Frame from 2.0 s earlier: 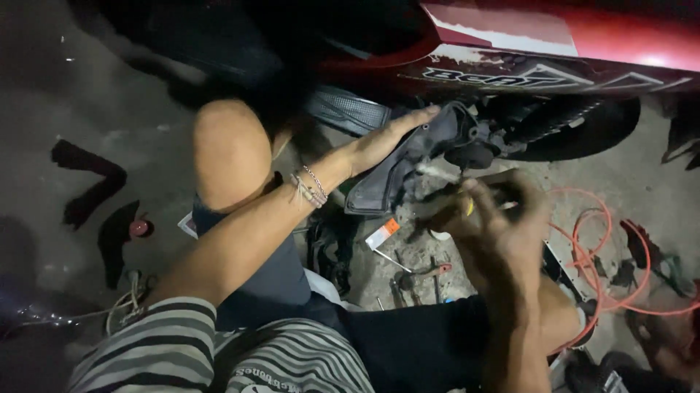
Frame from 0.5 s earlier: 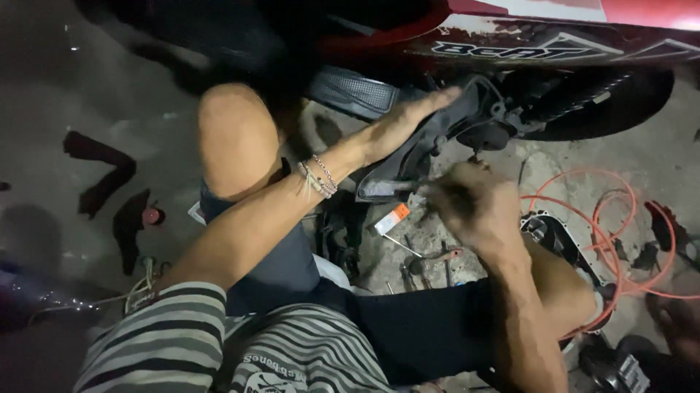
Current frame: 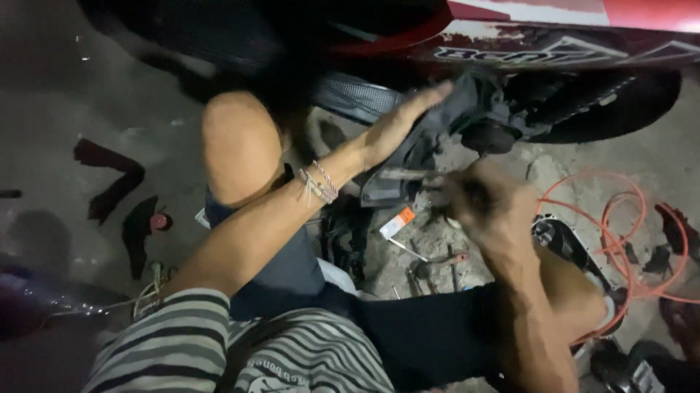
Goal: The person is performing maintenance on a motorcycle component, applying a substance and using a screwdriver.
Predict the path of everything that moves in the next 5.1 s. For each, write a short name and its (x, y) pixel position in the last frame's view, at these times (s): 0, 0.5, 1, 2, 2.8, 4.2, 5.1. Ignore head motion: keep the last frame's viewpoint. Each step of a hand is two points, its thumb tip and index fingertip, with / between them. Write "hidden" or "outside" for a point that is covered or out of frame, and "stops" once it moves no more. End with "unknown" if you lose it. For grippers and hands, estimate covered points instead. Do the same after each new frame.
black plastic air filter cover: (427, 140) (418, 150) (403, 172) (402, 164) (411, 199) (416, 173) (421, 186)
small cleaning brush: (421, 177) (435, 187) (439, 179) (464, 159) (469, 243) (439, 268) (409, 251)
left hand: (433, 92)/(450, 85) (441, 99)/(453, 96) (460, 124)/(460, 129) (442, 127)/(453, 124) (405, 172)/(419, 179) (387, 188)/(404, 183) (399, 181)/(406, 185)
right hand: (432, 191)/(442, 185) (451, 190)/(467, 185) (439, 180)/(453, 177) (467, 167)/(480, 155) (458, 260)/(450, 258) (436, 259)/(433, 248) (410, 254)/(413, 258)

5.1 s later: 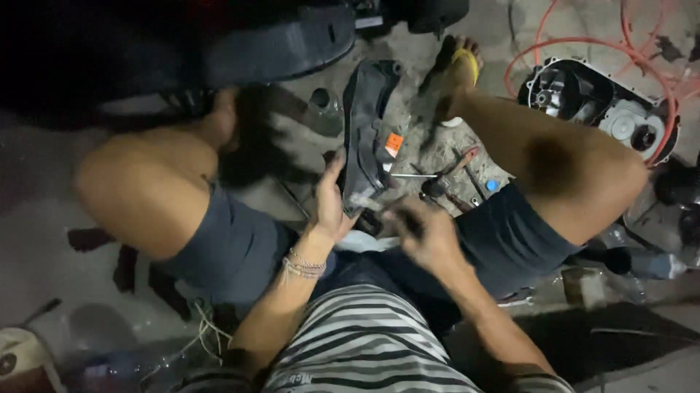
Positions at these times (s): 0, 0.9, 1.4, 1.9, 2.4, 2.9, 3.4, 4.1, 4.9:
black plastic air filter cover: (367, 133) (390, 146) (359, 124) (329, 114) (324, 104) (313, 113) (345, 144) (355, 150) outside
small cleaning brush: (385, 211) (376, 191) (385, 184) (359, 209) (374, 201) (384, 204) (381, 131) (429, 44) outside
left hand: (338, 144)/(353, 139) (358, 154)/(376, 159) (328, 152)/(344, 142) (306, 162)/(322, 144) (312, 169)/(325, 148) (298, 169)/(313, 147) (305, 162)/(335, 147) (311, 160)/(366, 168) (347, 64)/outside
right hand: (388, 213)/(393, 216) (395, 180)/(410, 179) (401, 201)/(400, 192) (378, 232)/(371, 221) (395, 215)/(392, 222) (399, 226)/(393, 215) (406, 126)/(418, 121) (418, 71)/(435, 19) (426, 22)/(436, 24)

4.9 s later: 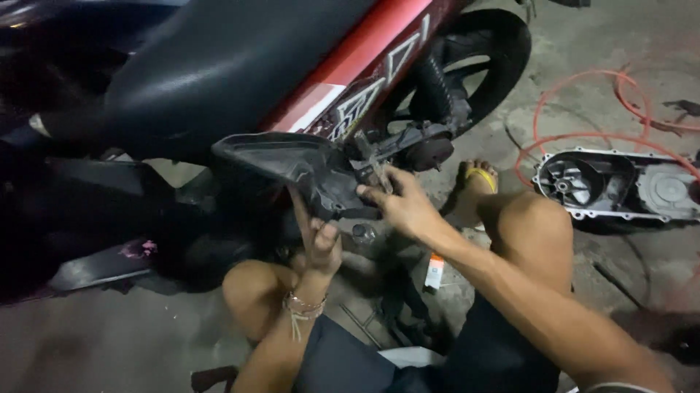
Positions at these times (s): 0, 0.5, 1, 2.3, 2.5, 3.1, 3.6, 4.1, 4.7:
black plastic air filter cover: (304, 170) (277, 196) (303, 196) (322, 183) (327, 185) (326, 185) (314, 190) (331, 186) (317, 185)
small cleaning brush: (374, 164) (357, 157) (350, 177) (359, 178) (355, 190) (353, 182) (361, 174) (357, 180) (365, 160)
left hand: (327, 230)/(298, 188) (247, 204)/(261, 184) (299, 217)/(301, 198) (309, 213)/(321, 202) (305, 218)/(326, 199) (305, 217)/(332, 210) (291, 214)/(318, 195) (307, 216)/(329, 213) (301, 213)/(314, 196)
right hand: (357, 196)/(369, 191) (381, 161)/(373, 164) (367, 183)/(358, 175) (371, 178)/(365, 171) (360, 192)/(374, 184) (362, 185)/(376, 172) (361, 173)/(375, 169) (368, 185)/(378, 173) (365, 164)/(369, 160)

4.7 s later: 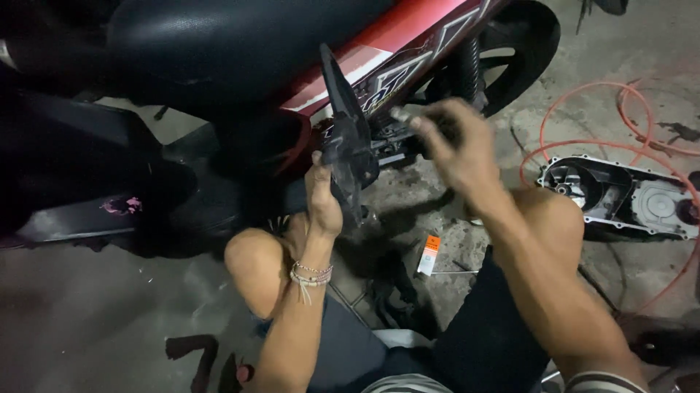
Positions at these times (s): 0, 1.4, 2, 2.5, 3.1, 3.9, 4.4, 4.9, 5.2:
black plastic air filter cover: (347, 138) (321, 140) (323, 148) (320, 145) (321, 141) (313, 141) (310, 139) (314, 144) (318, 147)
small cleaning brush: (413, 120) (355, 155) (380, 130) (391, 117) (367, 156) (400, 110) (386, 154) (358, 185) (362, 187)
left hand: (325, 163)/(339, 150) (335, 177)/(337, 146) (320, 191)/(324, 152) (320, 185)/(311, 163) (291, 164)/(315, 139) (290, 160)/(289, 138) (303, 192)/(296, 175) (299, 199)/(314, 149) (320, 199)/(330, 160)
right hand: (413, 124)/(417, 122) (361, 157)/(373, 168) (379, 142)/(385, 151) (388, 126)/(393, 133) (371, 158)/(382, 156) (404, 114)/(414, 118) (385, 158)/(389, 149) (373, 193)/(373, 187) (377, 198)/(370, 182)

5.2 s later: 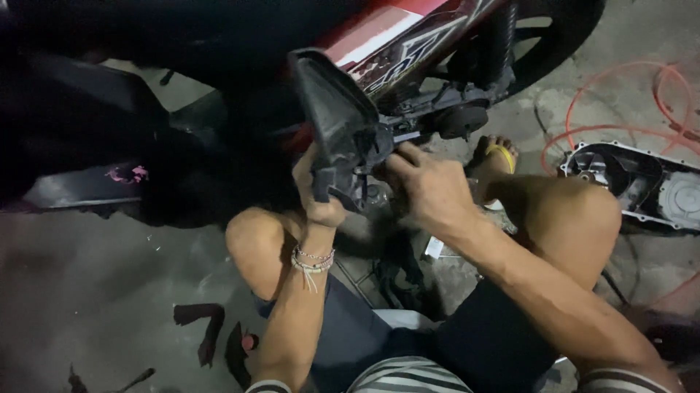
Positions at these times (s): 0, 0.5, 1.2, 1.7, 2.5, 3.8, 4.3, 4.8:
black plastic air filter cover: (337, 126) (351, 146) (313, 168) (321, 167) (288, 125) (309, 164) (321, 172) (307, 174)
small cleaning brush: (378, 171) (373, 202) (410, 154) (367, 179) (409, 150) (397, 138) (390, 160) (382, 163)
left hand: (336, 183)/(348, 141) (325, 203)/(345, 140) (327, 199)/(336, 150) (305, 189)/(318, 161) (299, 174)/(295, 179) (359, 164)/(371, 149) (344, 189)/(372, 165) (343, 184)/(368, 169)
right hand: (394, 184)/(387, 167) (387, 203)/(385, 189) (415, 158)/(412, 152) (378, 202)/(374, 185) (380, 165)/(385, 178) (401, 147)/(407, 142) (395, 161)/(399, 161) (400, 167)/(399, 154)

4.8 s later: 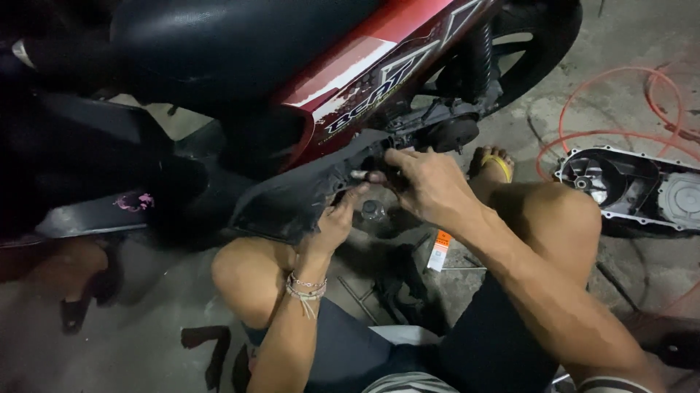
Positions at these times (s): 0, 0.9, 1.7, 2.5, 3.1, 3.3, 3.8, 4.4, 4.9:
black plastic air filter cover: (304, 191) (302, 181) (298, 134) (374, 152) (376, 200) (369, 198) (371, 155) (371, 151) (377, 151)
small cleaning brush: (372, 177) (372, 173) (402, 158) (393, 174) (358, 198) (358, 192) (377, 160) (369, 173) (400, 137)
left hand: (341, 198)/(363, 183) (347, 188)/(373, 172) (347, 186)/(336, 163) (333, 184)/(340, 169) (349, 191)/(363, 184) (345, 189)/(356, 187) (334, 179)/(346, 180) (336, 179)/(349, 184) (334, 179)/(343, 169)
right hand: (390, 180)/(388, 167) (376, 176)/(390, 176) (417, 166)/(409, 156) (452, 167)/(408, 152) (367, 174)/(381, 167) (375, 166)/(383, 162) (388, 147)/(403, 146) (385, 163)/(395, 158) (413, 131)/(427, 130)

